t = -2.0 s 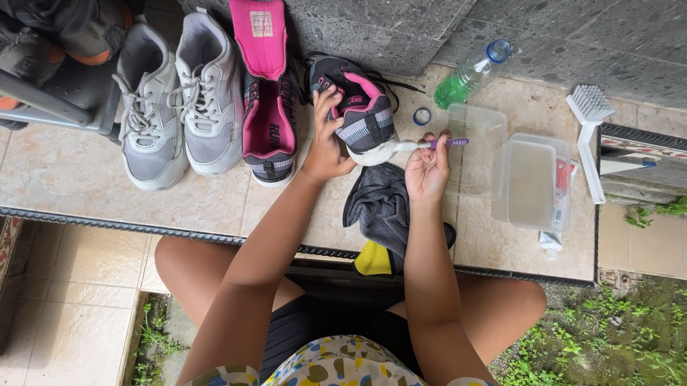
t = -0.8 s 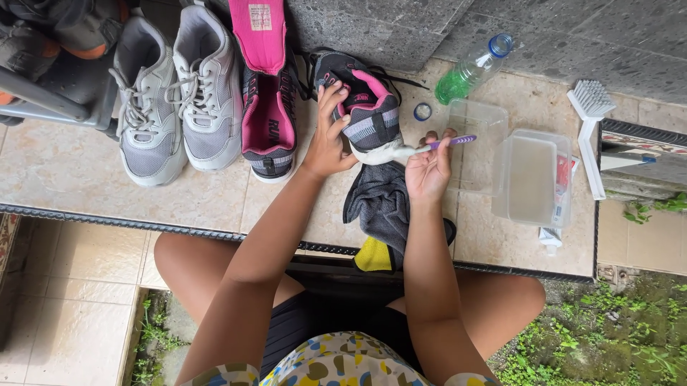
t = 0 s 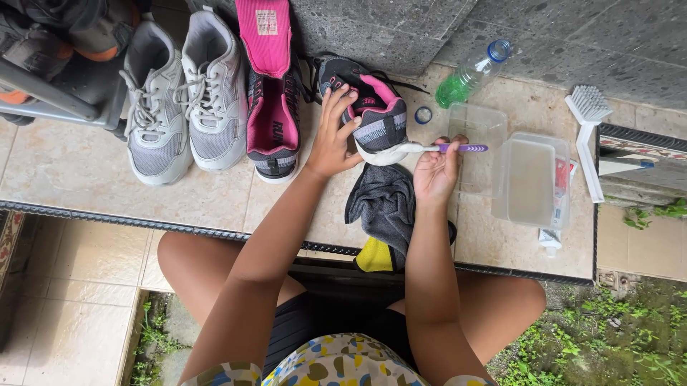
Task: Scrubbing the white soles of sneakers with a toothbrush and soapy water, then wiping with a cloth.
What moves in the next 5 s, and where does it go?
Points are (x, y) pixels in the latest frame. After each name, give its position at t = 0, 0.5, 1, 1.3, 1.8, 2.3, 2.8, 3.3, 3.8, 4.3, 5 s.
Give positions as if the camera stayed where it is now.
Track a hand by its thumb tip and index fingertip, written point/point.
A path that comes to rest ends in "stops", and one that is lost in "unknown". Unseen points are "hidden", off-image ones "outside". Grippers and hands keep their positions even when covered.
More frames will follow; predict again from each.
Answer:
purple and white toothbrush: (442, 148) (440, 152) (437, 159) (442, 158) (434, 160) (431, 164) (434, 163) (445, 159) (444, 158) (433, 159) (446, 157)
right hand: (457, 145)/(458, 142) (459, 147)/(458, 145) (445, 155)/(448, 154) (457, 155)/(459, 155) (445, 156)/(447, 159) (435, 157)/(441, 161) (439, 156)/(444, 160) (456, 153)/(459, 156) (459, 152)/(461, 153) (444, 153)/(447, 151) (457, 152)/(461, 150)

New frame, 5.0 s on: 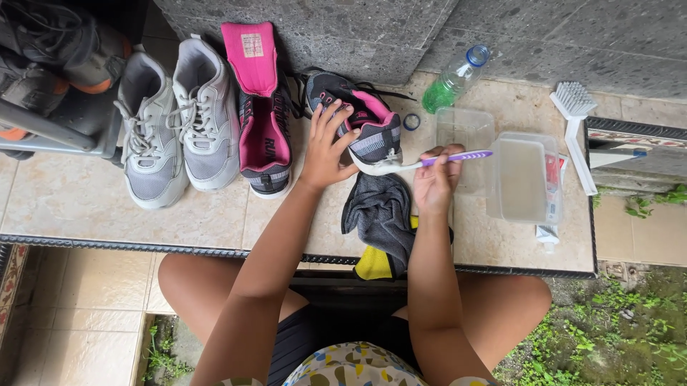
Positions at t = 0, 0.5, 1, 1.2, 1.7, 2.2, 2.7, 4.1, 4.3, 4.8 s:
purple and white toothbrush: (435, 161) (439, 160) (438, 162) (430, 163) (423, 164) (421, 162) (424, 155) (490, 155) (549, 169) (543, 176)
left hand: (370, 159)/(362, 131) (369, 156)/(363, 132) (369, 156)/(360, 131) (370, 156)/(362, 131) (369, 159)/(357, 129) (368, 157)/(353, 128) (361, 156)/(335, 123) (360, 164)/(321, 122) stops
right hand: (445, 155)/(449, 153) (449, 155)/(453, 154) (448, 156)/(451, 156) (436, 158)/(440, 157) (431, 158)/(434, 160) (432, 154)/(433, 155) (439, 150)/(437, 148) (487, 150)/(495, 152) (559, 165)/(558, 169) (564, 168)/(555, 174)

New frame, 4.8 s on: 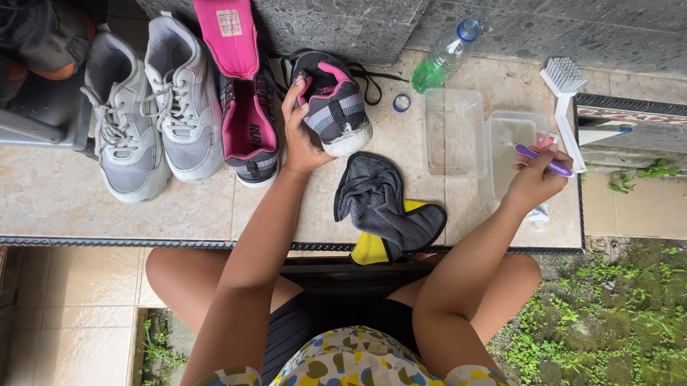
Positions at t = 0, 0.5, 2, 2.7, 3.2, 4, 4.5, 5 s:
black and pink sneaker with loose laces: (333, 101) (333, 101) (332, 101) (334, 102) (343, 105) (346, 106) (346, 107) (340, 107)
purple and white toothbrush: (535, 155) (538, 157) (559, 162) (405, 139) (414, 143) (418, 145) (421, 144) (403, 178)
left hand: (348, 144)/(307, 105) (347, 143)/(307, 105) (348, 145)/(307, 105) (350, 154)/(317, 105) (358, 159)/(332, 110) (359, 162)/(338, 113) (361, 160)/(338, 113) (347, 146)/(317, 113)
right hand: (555, 147)/(546, 153) (561, 149)/(549, 152) (586, 175)/(583, 184) (432, 126)/(440, 113) (442, 131)/(445, 125) (447, 133)/(450, 127) (451, 133)/(453, 126) (394, 150)/(390, 142)

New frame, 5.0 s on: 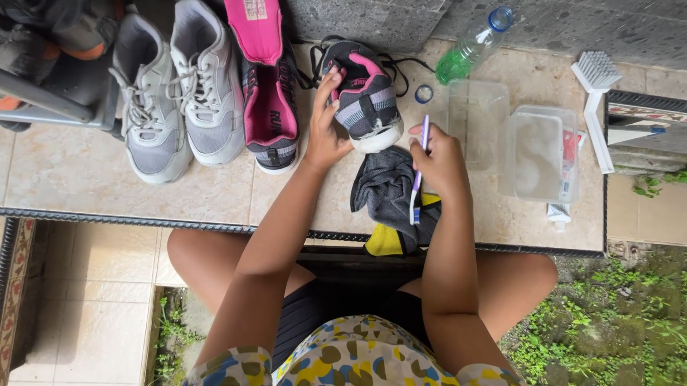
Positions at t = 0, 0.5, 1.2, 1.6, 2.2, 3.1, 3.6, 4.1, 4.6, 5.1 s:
black and pink sneaker with loose laces: (362, 94) (351, 84) (361, 92) (369, 113) (371, 108) (373, 105) stops
purple and white toothbrush: (421, 169) (398, 138) (399, 165) (474, 135) (455, 134) (585, 163) (442, 142) (441, 148) (437, 157) (430, 162)
gray and yellow cloth: (393, 198) (384, 187) (378, 185) (388, 186) stops
left hand: (366, 135)/(338, 100) (359, 137)/(324, 114) (375, 143)/(343, 124) (372, 168)/(347, 117) (371, 174)/(358, 107) (369, 170)/(357, 105) (368, 173)/(357, 107) (373, 173)/(361, 109) (369, 171)/(362, 115) (376, 175)/(368, 119)
right hand: (413, 141)/(409, 133) (385, 104)/(387, 100) (390, 116)/(399, 108) (519, 114)/(504, 110) (485, 125)/(494, 124) (612, 170)/(617, 176) (466, 126)/(474, 128) (464, 134)/(469, 136) (451, 147)/(465, 147) (443, 157)/(454, 153)

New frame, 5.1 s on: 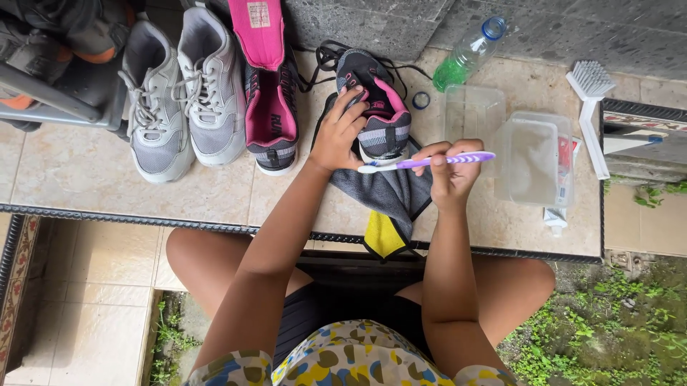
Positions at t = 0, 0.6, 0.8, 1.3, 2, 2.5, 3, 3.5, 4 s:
black and pink sneaker with loose laces: (375, 105) (378, 107) (378, 106) (377, 105) (376, 106) (371, 103) (366, 107) (371, 108) (389, 120)
purple and white toothbrush: (427, 162) (424, 168) (423, 164) (434, 162) (440, 164) (448, 152) (449, 140) (570, 163) (570, 169)
left hand: (375, 175)/(368, 121) (375, 175)/(373, 126) (376, 175)/(374, 125) (372, 176)/(372, 122) (377, 174)/(368, 120) (371, 171)/(357, 114) (366, 134)/(341, 113) (379, 164)/(338, 109) (369, 188)/(362, 138)
right hand: (440, 157)/(451, 154) (426, 160)/(438, 161) (425, 158)/(439, 160) (440, 154)/(458, 158) (458, 157)/(468, 154) (478, 140)/(481, 139) (480, 128)/(476, 124) (572, 148)/(592, 157) (567, 160)/(571, 164)

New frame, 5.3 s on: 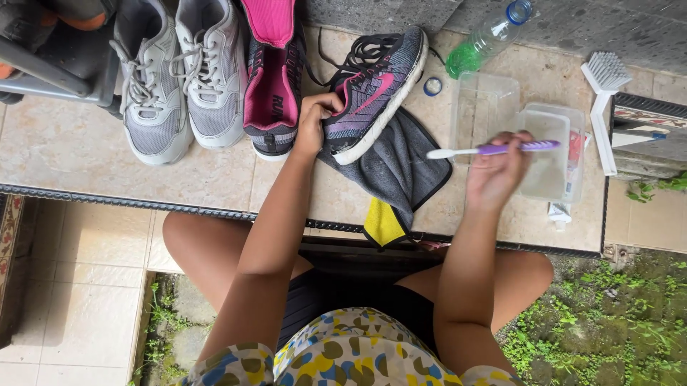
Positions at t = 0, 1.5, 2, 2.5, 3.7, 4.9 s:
black and pink sneaker with loose laces: (375, 94) (378, 93) (379, 94) (381, 93) (383, 91) (391, 89)
purple and white toothbrush: (494, 149) (416, 118) (398, 132) (423, 122) (402, 136) (592, 162)
left hand: (331, 113)/(342, 117) (350, 114)/(344, 122) (351, 117)/(340, 126) (351, 114)/(342, 126) (353, 111)/(349, 120) (354, 105)/(359, 108)
right hand: (518, 140)/(521, 137) (435, 108)/(436, 105) (408, 119)/(415, 116) (439, 112)/(445, 110) (415, 124)/(422, 121) (598, 150)/(610, 167)

